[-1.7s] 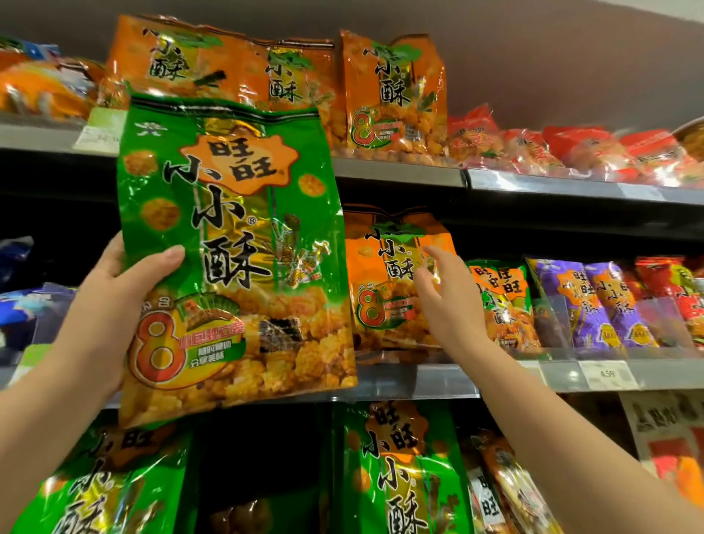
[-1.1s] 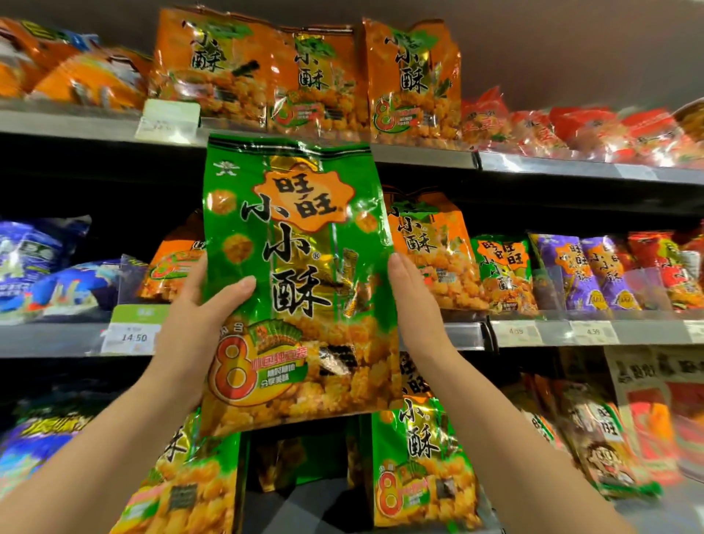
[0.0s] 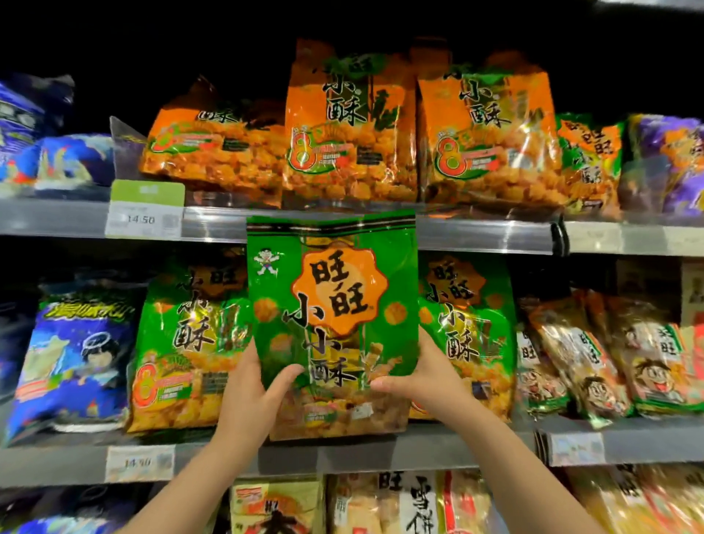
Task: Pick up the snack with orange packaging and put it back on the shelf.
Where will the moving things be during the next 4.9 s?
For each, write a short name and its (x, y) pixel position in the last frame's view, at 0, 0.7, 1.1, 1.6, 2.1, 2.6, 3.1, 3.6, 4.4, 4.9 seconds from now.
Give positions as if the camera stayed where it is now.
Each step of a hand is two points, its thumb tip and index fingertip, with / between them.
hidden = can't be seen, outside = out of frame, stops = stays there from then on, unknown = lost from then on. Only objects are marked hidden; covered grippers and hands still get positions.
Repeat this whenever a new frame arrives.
green rice cracker bag: (334, 328) (343, 328) (339, 343) (335, 343) (335, 340) (336, 340) (330, 317) stops
orange rice cracker bag: (217, 146) (217, 146) (217, 146) (217, 146) (217, 146) (217, 146) (217, 146) (219, 145) (232, 147) (222, 106)
left hand: (301, 361)/(290, 338) (341, 288)/(341, 248) (335, 314)/(329, 301) (320, 307)/(309, 304) (311, 380)/(301, 345) (315, 384)/(311, 348) (273, 225)/(262, 188) (197, 135)/(199, 129) (176, 100)/(148, 68) (137, 95)/(125, 69)
right hand: (362, 384)/(389, 317) (340, 268)/(341, 237) (338, 300)/(341, 286) (361, 302)/(370, 292) (348, 374)/(356, 343) (344, 377)/(360, 350) (336, 268)/(327, 248) (256, 126)/(259, 116) (266, 130)/(262, 101) (253, 107)/(260, 82)

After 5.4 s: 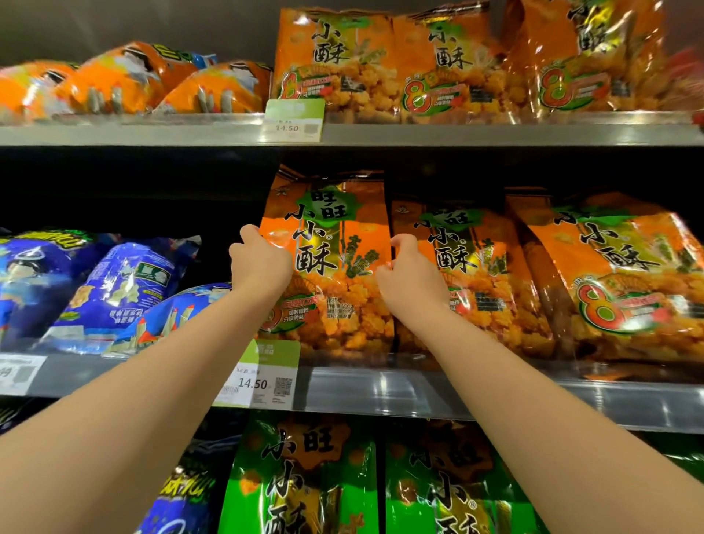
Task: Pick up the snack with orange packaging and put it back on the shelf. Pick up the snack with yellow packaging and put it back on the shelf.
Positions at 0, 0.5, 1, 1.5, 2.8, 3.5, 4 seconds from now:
left hand: (268, 253)/(252, 233) (283, 230)/(253, 226) (285, 231)/(255, 221) (278, 247)/(252, 223) (255, 215)/(258, 241) (257, 242)/(253, 246) (266, 279)/(262, 264)
right hand: (383, 260)/(392, 235) (383, 268)/(388, 249) (396, 258)/(384, 240) (394, 262)/(381, 246) (394, 242)/(393, 250) (373, 325)/(398, 291) (375, 308)/(386, 276)

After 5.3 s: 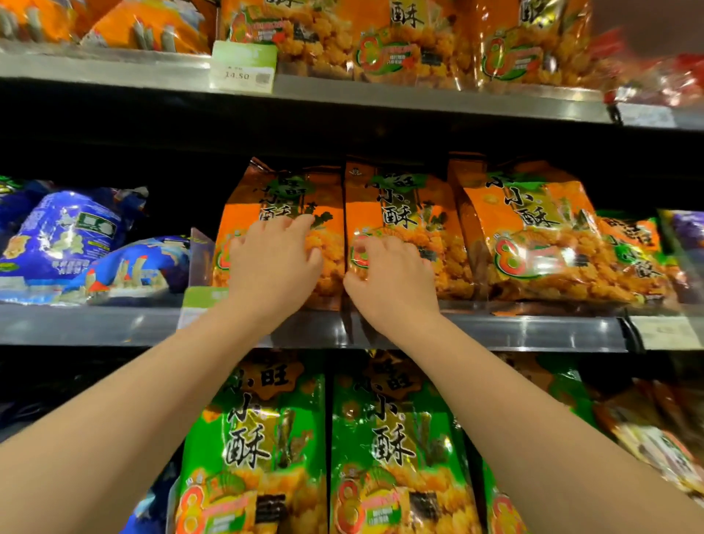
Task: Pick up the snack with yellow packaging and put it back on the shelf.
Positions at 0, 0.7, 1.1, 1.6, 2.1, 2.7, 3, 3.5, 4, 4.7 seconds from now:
orange rice cracker bag: (280, 235) (337, 280) hidden hidden hidden hidden hidden hidden hidden hidden
left hand: (313, 241)/(306, 207) (441, 439)/(424, 408) outside outside outside outside outside outside outside outside
right hand: (349, 264)/(357, 238) (487, 434)/(471, 406) outside/(453, 515) outside outside outside outside outside outside outside

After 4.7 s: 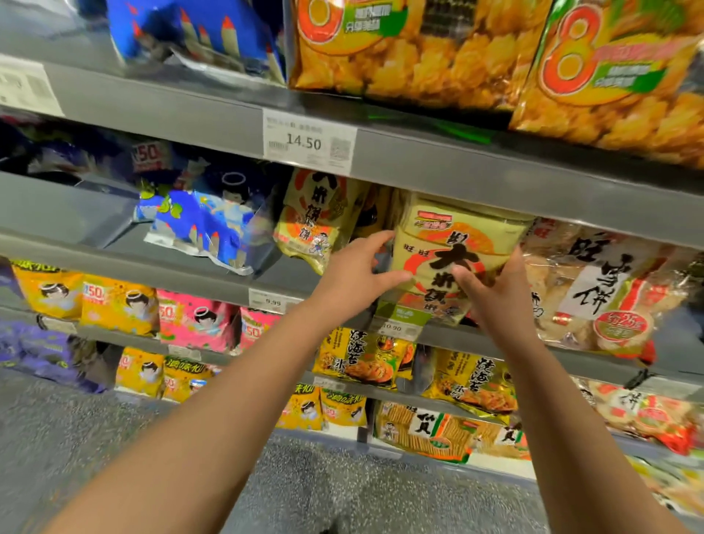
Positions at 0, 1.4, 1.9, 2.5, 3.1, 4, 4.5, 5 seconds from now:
pale yellow rice cracker pack: (317, 218) (317, 218) (317, 218) (317, 218) (317, 218) (326, 212) (327, 222) (317, 265)
left hand: (414, 269)/(396, 227) (435, 259)/(400, 219) (430, 275)/(412, 245) (450, 240)/(413, 218) (423, 266)/(389, 220) (318, 218)/(299, 217) (320, 210)/(290, 209) (307, 263)/(268, 244)
right hand: (452, 266)/(476, 243) (453, 259)/(487, 240) (460, 287)/(497, 253) (491, 237)/(508, 250) (476, 231)/(489, 238) (326, 218)/(339, 227) (327, 194)/(352, 210) (323, 259)/(354, 241)

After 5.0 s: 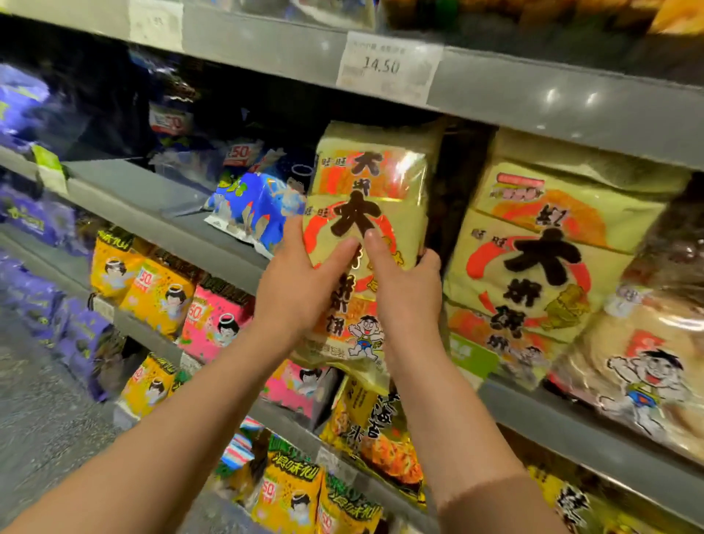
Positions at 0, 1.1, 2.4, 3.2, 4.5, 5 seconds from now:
pale yellow rice cracker pack: (361, 253) outside outside hidden outside outside
red and clear snow cracker bag: (649, 352) (649, 352) (679, 333) outside (475, 510) (397, 512)
left hand: (350, 236)/(315, 215) outside outside unknown
right hand: (370, 225)/(411, 239) outside outside outside outside outside/(574, 503)

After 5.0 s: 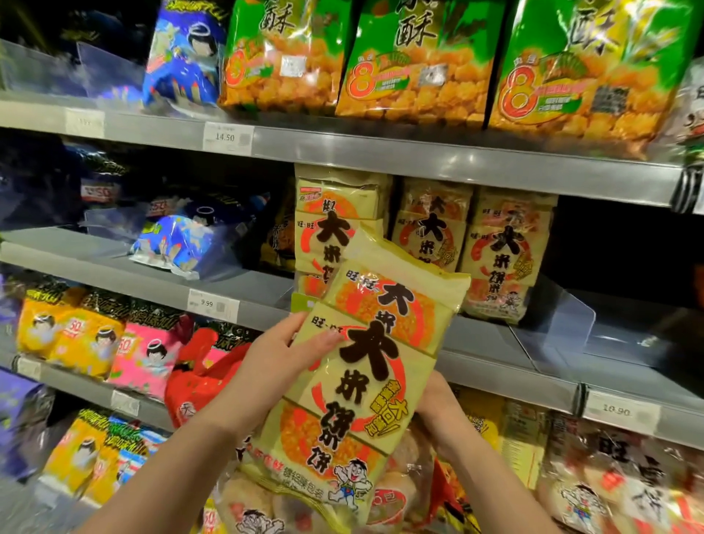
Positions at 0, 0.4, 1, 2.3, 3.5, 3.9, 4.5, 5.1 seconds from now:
pale yellow rice cracker pack: (357, 377) (399, 396) (396, 398) (469, 296) (424, 266) stops
red and clear snow cracker bag: (319, 484) (307, 488) (290, 494) (305, 424) (325, 392) (318, 433) (334, 483) (376, 495)
left hand: (338, 330)/(344, 321) (393, 354)/(390, 343) (386, 351)/(384, 350) (336, 297)/(343, 289) (338, 294)/(357, 290) (358, 309)/(379, 310) (263, 413)/(216, 367) (316, 442)/(288, 382)

